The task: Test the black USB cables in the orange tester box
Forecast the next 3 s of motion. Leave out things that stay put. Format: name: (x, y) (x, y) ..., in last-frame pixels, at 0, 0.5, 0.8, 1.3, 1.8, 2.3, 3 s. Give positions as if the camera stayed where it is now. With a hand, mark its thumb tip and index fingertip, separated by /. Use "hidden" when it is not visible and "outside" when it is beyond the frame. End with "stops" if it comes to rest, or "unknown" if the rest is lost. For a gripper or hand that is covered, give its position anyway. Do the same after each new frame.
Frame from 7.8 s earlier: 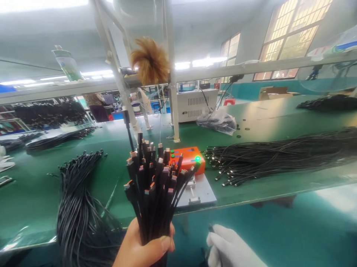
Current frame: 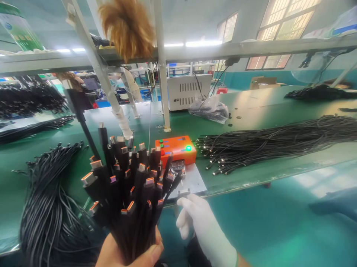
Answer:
bundle of black USB cables: hidden hidden hidden (146, 205) (151, 204) (153, 199) (150, 203)
single black USB cable: (189, 219) (188, 216) (202, 228) hidden hidden hidden hidden
right hand: (182, 198)/(179, 205) (181, 198)/(179, 206) (194, 222)/(194, 232) (187, 220)/(181, 205) (161, 229)/(162, 204) (161, 228)/(170, 221) (160, 230)/(155, 209)

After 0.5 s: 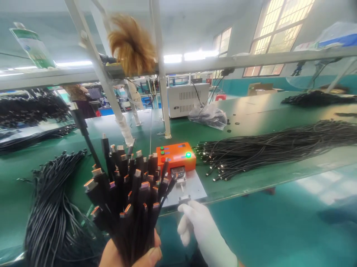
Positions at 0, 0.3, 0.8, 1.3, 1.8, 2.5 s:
bundle of black USB cables: hidden hidden (148, 210) (154, 209) (156, 205) (152, 209)
single black USB cable: (190, 222) (204, 235) hidden hidden hidden hidden
right hand: (182, 204)/(181, 213) (195, 229)/(196, 239) (187, 225)/(182, 211) (163, 232)/(164, 209) (163, 233)/(172, 226) (162, 234)/(157, 214)

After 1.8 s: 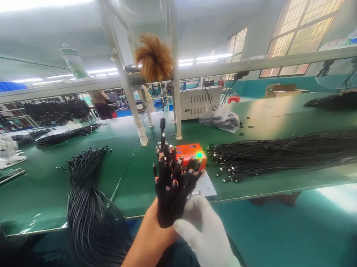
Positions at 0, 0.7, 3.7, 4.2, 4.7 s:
single black USB cable: hidden hidden (203, 218) (202, 217) (209, 235)
left hand: (191, 225)/(185, 198) (175, 234)/(180, 206) unknown
right hand: (178, 216)/(185, 212) (178, 217)/(173, 201) (200, 196)/(192, 202) (197, 196)/(191, 202) (204, 231)/(214, 241)

